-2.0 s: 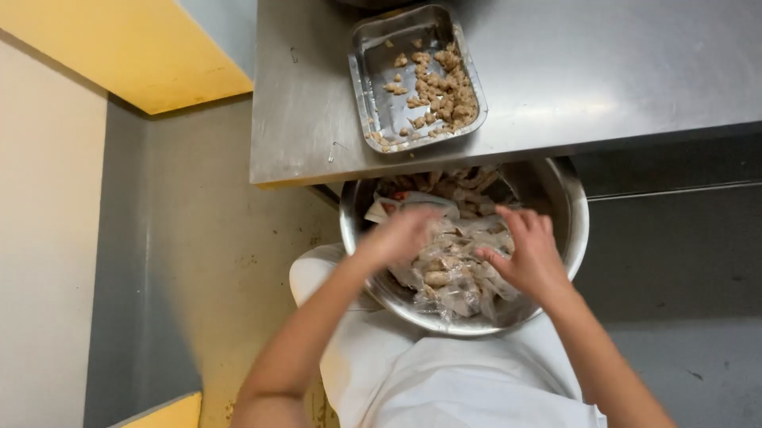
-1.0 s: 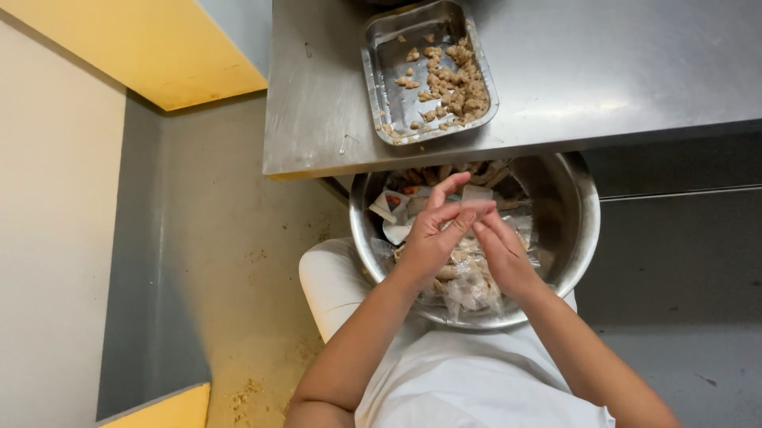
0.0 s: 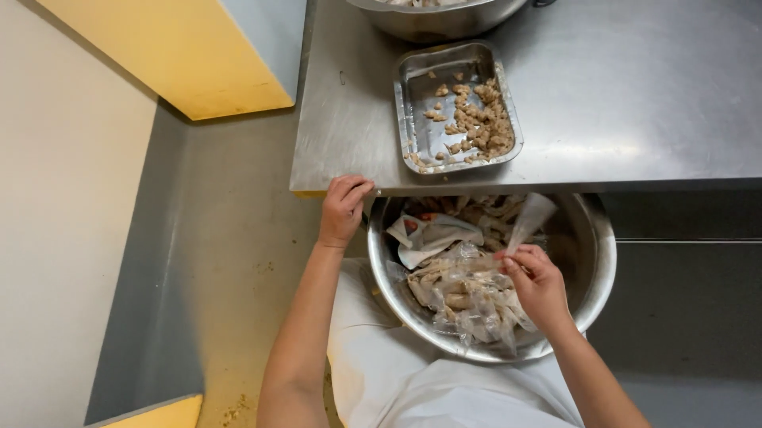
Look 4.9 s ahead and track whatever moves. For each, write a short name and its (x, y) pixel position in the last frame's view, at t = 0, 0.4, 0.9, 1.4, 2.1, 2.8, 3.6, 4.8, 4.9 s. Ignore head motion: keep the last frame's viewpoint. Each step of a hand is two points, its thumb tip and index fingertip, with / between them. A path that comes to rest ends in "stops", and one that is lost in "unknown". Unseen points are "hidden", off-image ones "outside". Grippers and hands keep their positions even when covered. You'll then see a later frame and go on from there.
small metal pin: (374, 190) (371, 180) (368, 167) (365, 154) stops
small sausage in clear plastic sleeve: (510, 247) (509, 240) (512, 241) (480, 260) (493, 266) (477, 264) (473, 258) (479, 267) (479, 277)
left hand: (363, 189)/(372, 183) (484, 246)/(497, 246) (433, 202)/(444, 202) (483, 239)/(486, 251) (477, 271)/(472, 262) (486, 269)/(490, 281) (466, 269)/(466, 261) (477, 263)/(478, 260) (470, 242)/(470, 240)
right hand: (506, 262)/(502, 259) (499, 240)/(497, 241) (503, 246)/(497, 249) (484, 259)/(478, 264) (506, 273)/(506, 284) (470, 266)/(466, 257) (479, 265)/(477, 261) (479, 274)/(469, 271) (476, 267)/(470, 265)

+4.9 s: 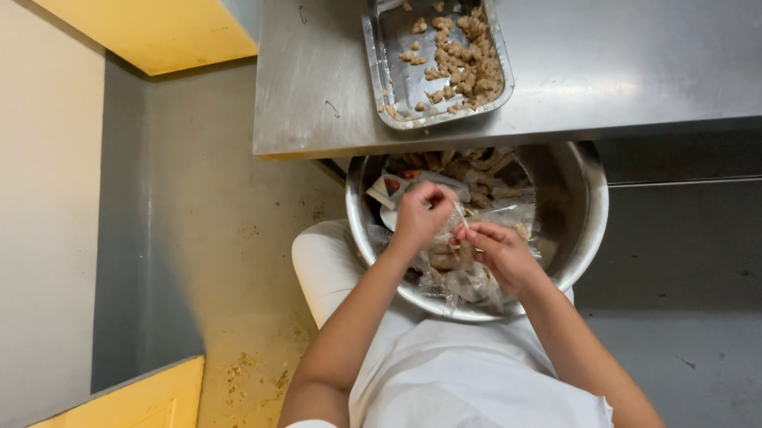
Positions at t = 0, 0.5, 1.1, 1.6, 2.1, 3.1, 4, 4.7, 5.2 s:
white cloth with orange and blue print: (398, 194) (451, 216) (385, 221) stops
small sausage in clear plastic sleeve: hidden hidden (493, 192) (502, 224) (504, 220) (452, 232) (455, 233) (457, 217) (473, 217)
left hand: (455, 203)/(455, 201) (446, 226)/(449, 222) (468, 241)/(481, 217) (504, 230)/(502, 227) (490, 206)/(492, 178) (335, 127)/(334, 102) (311, 124)/(319, 101) (438, 213)/(439, 221) (348, 125)/(361, 122)
right hand: (462, 231)/(455, 228) (458, 241)/(449, 233) (497, 204)/(498, 187) (502, 221)/(500, 216) (518, 209)/(500, 214) (467, 250)/(462, 258) (468, 244)/(458, 254) (467, 205)/(460, 206) (480, 203)/(470, 212)

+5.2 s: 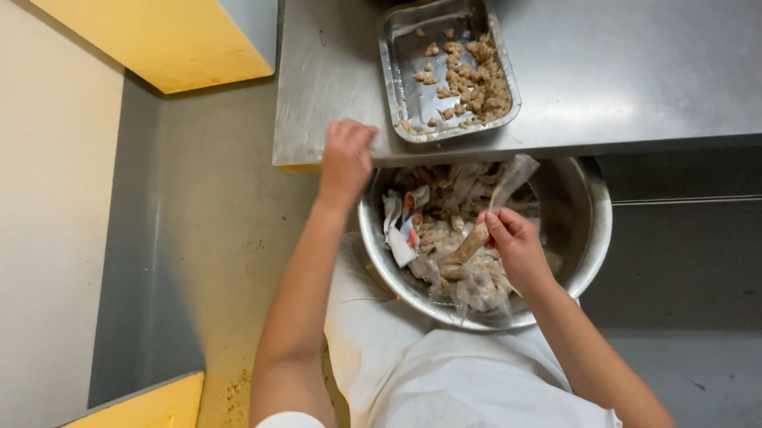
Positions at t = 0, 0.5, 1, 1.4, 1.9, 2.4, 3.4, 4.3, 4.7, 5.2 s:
white cloth with orange and blue print: (400, 227) (400, 227) (400, 227) (400, 227) (400, 227) (400, 227) (400, 227) (437, 233) (441, 240) (422, 200)
small sausage in clear plastic sleeve: (482, 228) (469, 254) (465, 242) (502, 222) (491, 232) (461, 254) (463, 274) (458, 252) (436, 273) hidden
left hand: (365, 139)/(377, 136) (459, 214)/(466, 211) (460, 248)/(461, 238) (462, 203)/(458, 190) (424, 206)/(429, 176) (456, 230)/(462, 244) (462, 278)/(461, 270) (461, 251)/(454, 246) (424, 244)/(429, 262) (458, 155)/(452, 133)
right hand: (489, 215)/(479, 223) (470, 240)/(455, 236) (459, 249)/(455, 249) (538, 248)/(529, 262) (507, 235)/(505, 240) (468, 236)/(469, 233) (466, 279)/(466, 271) (458, 258)/(452, 261) (443, 280)/(441, 288) (502, 218)/(503, 209)

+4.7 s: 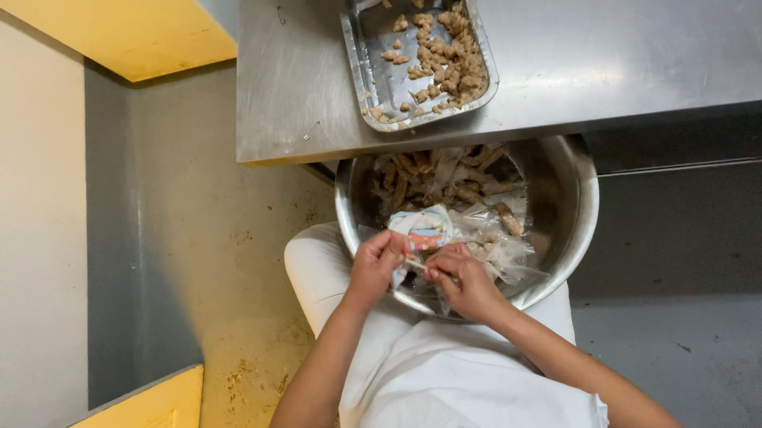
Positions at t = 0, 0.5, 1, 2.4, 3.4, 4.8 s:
white cloth with orange and blue print: (420, 232) (394, 191) stops
small metal pin: (312, 128) (312, 128) (312, 128) hidden (334, 112) (344, 121)
small sausage in clear plastic sleeve: hidden hidden (489, 199) (457, 219) (466, 217) (443, 247)
left hand: (403, 237)/(409, 255) (429, 143)/(421, 119) (495, 199)/(493, 199) (330, 151)/(329, 149) (338, 114)/(338, 108) (439, 251)/(437, 246)
right hand: (427, 271)/(425, 279) (488, 199)/(488, 189) (503, 196)/(487, 186) (465, 221)/(458, 219) (468, 211)/(461, 211) (444, 247)/(446, 236)

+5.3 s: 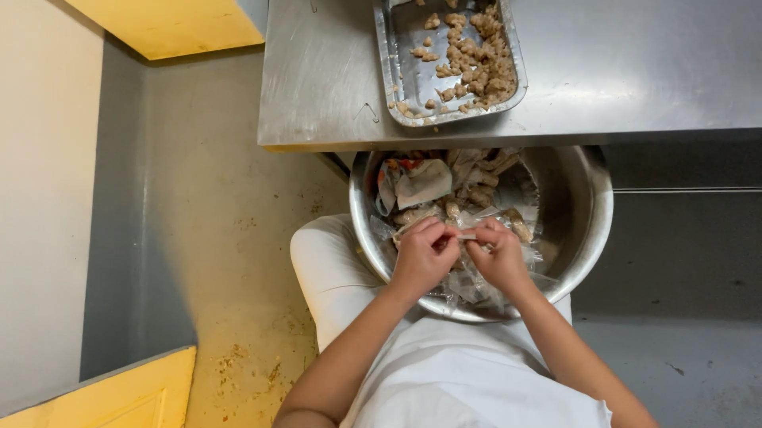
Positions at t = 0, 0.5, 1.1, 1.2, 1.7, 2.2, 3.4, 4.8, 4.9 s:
white cloth with orange and blue print: (413, 183) (430, 196) (438, 228) (436, 228) (409, 181) stops
small sausage in clear plastic sleeve: (464, 235) (473, 235) (451, 249) (448, 253) hidden hidden hidden hidden hidden
small sausage in clear plastic sleeve: hidden hidden hidden hidden (476, 202) (466, 182) (479, 209) stops
left hand: (455, 240)/(459, 238) (437, 208)/(438, 199) (440, 236)/(440, 230) (437, 238)/(440, 233) (462, 242)/(463, 211) (460, 196)/(450, 169) (387, 148)/(384, 121) (473, 188)/(482, 210) (466, 185)/(477, 200)
right hand: (466, 241)/(459, 236) (472, 224)/(464, 223) (444, 247)/(437, 247) (441, 256)/(438, 259) (482, 188)/(473, 181) (462, 179)/(456, 185) (488, 211)/(477, 210) (482, 215)/(466, 224) (482, 213)/(471, 223)

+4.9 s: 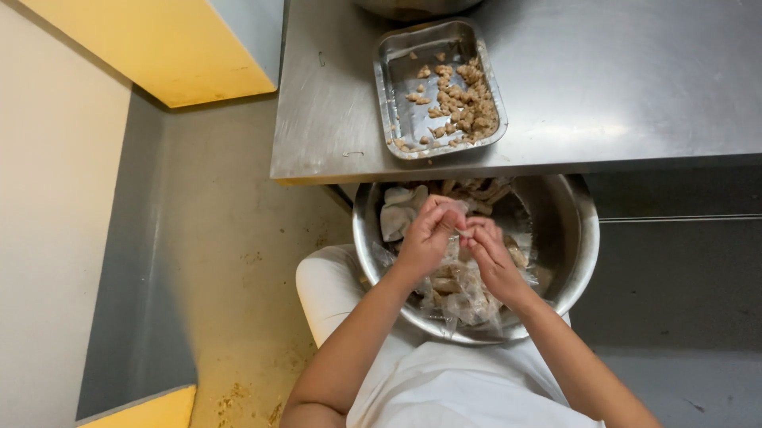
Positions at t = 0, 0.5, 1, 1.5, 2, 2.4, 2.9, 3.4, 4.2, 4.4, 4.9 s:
white cloth with orange and blue print: (401, 210) (401, 210) (401, 210) (401, 210) (401, 210) (401, 210) (401, 210) (446, 241) (437, 216) stops
small sausage in clear plastic sleeve: (462, 233) (478, 249) (472, 232) (463, 237) (451, 265) (451, 271) (459, 265) (454, 263) (417, 78) hidden hidden
small sausage in clear plastic sleeve: hidden hidden hidden hidden hidden hidden hidden hidden hidden (489, 203) (469, 231)
left hand: (454, 211)/(465, 225) (444, 214)/(453, 223) (463, 239)/(466, 232) (459, 246)/(459, 247) (445, 268)/(443, 263) (442, 271)/(443, 269) (447, 238)/(451, 229) (451, 251)/(449, 247) (403, 134)/(394, 84) (436, 220)/(433, 208) (477, 232)/(482, 229)
right hand: (470, 237)/(462, 246) (483, 228)/(479, 231) (481, 232)/(476, 224) (467, 239)/(464, 235) (453, 271)/(455, 260) (455, 277)/(455, 271) (463, 254)/(450, 252) (453, 265)/(448, 268) (476, 218)/(485, 186) (492, 201)/(491, 202) (476, 247)/(461, 241)

